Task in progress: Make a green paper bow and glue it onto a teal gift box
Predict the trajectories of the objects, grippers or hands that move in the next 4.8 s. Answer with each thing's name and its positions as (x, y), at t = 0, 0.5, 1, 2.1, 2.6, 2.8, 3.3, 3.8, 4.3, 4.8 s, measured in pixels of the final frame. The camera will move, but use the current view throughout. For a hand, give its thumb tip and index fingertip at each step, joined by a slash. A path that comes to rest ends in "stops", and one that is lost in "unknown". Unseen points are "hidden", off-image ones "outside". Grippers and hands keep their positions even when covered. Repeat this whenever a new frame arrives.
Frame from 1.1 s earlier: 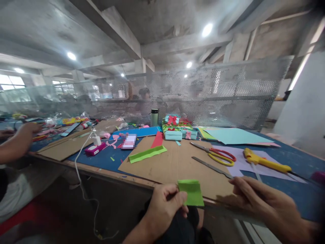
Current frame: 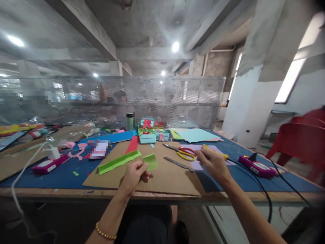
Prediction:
small folded green paper: (150, 162) (151, 163) (142, 155) (139, 152) (139, 152) (139, 152) (142, 154) (145, 157) stops
red and yellow scissors: (183, 152) (179, 152) (182, 152) (185, 155) (176, 167) (173, 172) (163, 187) stops
left hand: (151, 164)/(146, 172) (150, 164)/(150, 170) (142, 157)/(143, 162) (138, 154)/(140, 159) (140, 156)/(140, 159) (140, 155)/(141, 159) (142, 157)/(142, 161) (145, 161)/(144, 167) stops
right hand: (195, 152)/(195, 158) (183, 154)/(181, 154) (183, 153)/(179, 150) (182, 154)/(177, 152) unknown

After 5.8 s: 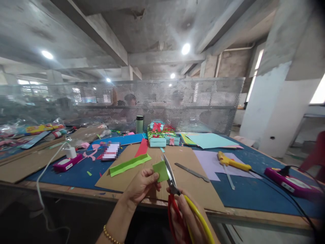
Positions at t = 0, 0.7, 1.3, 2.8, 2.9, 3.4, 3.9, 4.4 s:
small folded green paper: (160, 171) (175, 191) (189, 225) (179, 229) (178, 229) (178, 232) (179, 236) (176, 235)
red and yellow scissors: (178, 197) (207, 196) (222, 226) (209, 227) (214, 225) (204, 230) (205, 218) hidden
left hand: (160, 175)/(159, 180) (170, 194)/(171, 205) (185, 226)/outside (180, 216)/(175, 234) (178, 215)/(172, 234) (178, 217)/(170, 235) (177, 222)/(169, 239) (173, 224)/(168, 242)
right hand: (177, 196)/(168, 188) (191, 196)/(196, 181) (197, 217)/(199, 196) (188, 218)/(193, 200) (192, 216)/(197, 200) (188, 225)/(188, 204) (186, 211)/(187, 196) unknown

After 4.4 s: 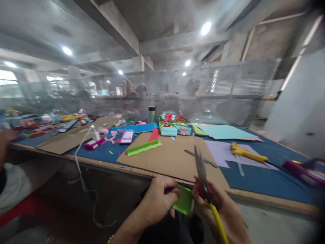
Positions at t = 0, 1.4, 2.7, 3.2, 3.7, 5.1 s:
small folded green paper: (183, 199) (186, 204) (175, 189) (174, 189) (174, 189) (176, 191)
red and yellow scissors: hidden (212, 201) (202, 232) (200, 230) (199, 232) (203, 234)
left hand: (182, 192)/(176, 203) (184, 193)/(180, 206) (175, 187)/(169, 201) (174, 186)/(169, 201) (173, 186)/(168, 201) (175, 189)/(169, 205)

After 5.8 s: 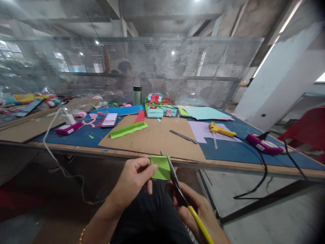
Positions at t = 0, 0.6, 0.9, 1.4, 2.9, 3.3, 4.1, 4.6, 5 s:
small folded green paper: (161, 167) (161, 168) (161, 169) (161, 170) (162, 177) (161, 178) (159, 168) (159, 165) (164, 175)
red and yellow scissors: (183, 197) (182, 197) (183, 198) (184, 196) (186, 198) (186, 199) (199, 191) (196, 189) (191, 196)
left hand: (160, 164)/(154, 179) (160, 165)/(154, 180) (160, 166)/(154, 181) (160, 168)/(155, 180) (162, 174)/(153, 186) (162, 177)/(152, 187) (160, 165)/(156, 176) (160, 162)/(156, 173) (165, 171)/(160, 182)
right hand: (177, 207)/(167, 184) (176, 208)/(165, 189) (176, 212)/(167, 190) (179, 215)/(170, 194) (180, 211)/(170, 188) (180, 211)/(170, 192) (188, 195)/(180, 182) (186, 192)/(180, 185) (181, 207)/(173, 193)

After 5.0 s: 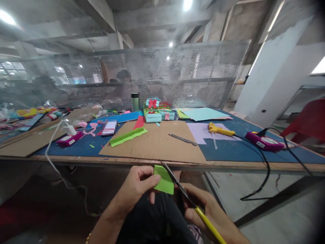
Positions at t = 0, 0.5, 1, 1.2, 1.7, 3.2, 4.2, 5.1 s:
small folded green paper: (164, 180) (158, 158) (162, 127) (165, 127) (159, 134) (128, 129) stops
red and yellow scissors: (189, 199) (215, 159) (194, 135) (198, 133) stops
long green paper strip: (128, 137) (128, 137) (128, 137) (128, 137) (128, 137) (128, 137) (166, 113) (156, 119)
left hand: (164, 176)/(160, 188) (161, 154)/(157, 166) (164, 126)/(161, 128) (164, 128)/(163, 130) (155, 133)/(156, 132) (131, 124)/(126, 129) (166, 130)/(160, 119) (157, 120)/(156, 122)
right hand: (182, 212)/(174, 198) (203, 154)/(203, 145) (195, 134)/(195, 132) (186, 127)/(185, 125) (160, 117)/(163, 121) (155, 128)/(158, 132) (158, 118)/(157, 125) (157, 125)/(161, 129)

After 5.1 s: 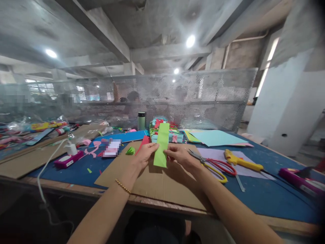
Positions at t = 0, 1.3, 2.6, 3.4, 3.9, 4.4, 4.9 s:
long green paper strip: (162, 144) (164, 142) (163, 165) (161, 166) (154, 148) (156, 146) (159, 147)
left hand: (162, 145)/(162, 147) (161, 149)/(158, 141) (164, 148)/(166, 153) (165, 150)/(161, 156) (151, 138)/(150, 144) (155, 141)/(151, 148) (158, 142)/(152, 150)
right hand: (162, 151)/(167, 156) (162, 150)/(161, 146) (168, 141)/(169, 145) (166, 144)/(168, 148) (156, 156)/(150, 157) (157, 154)/(156, 157) (160, 154)/(162, 155)

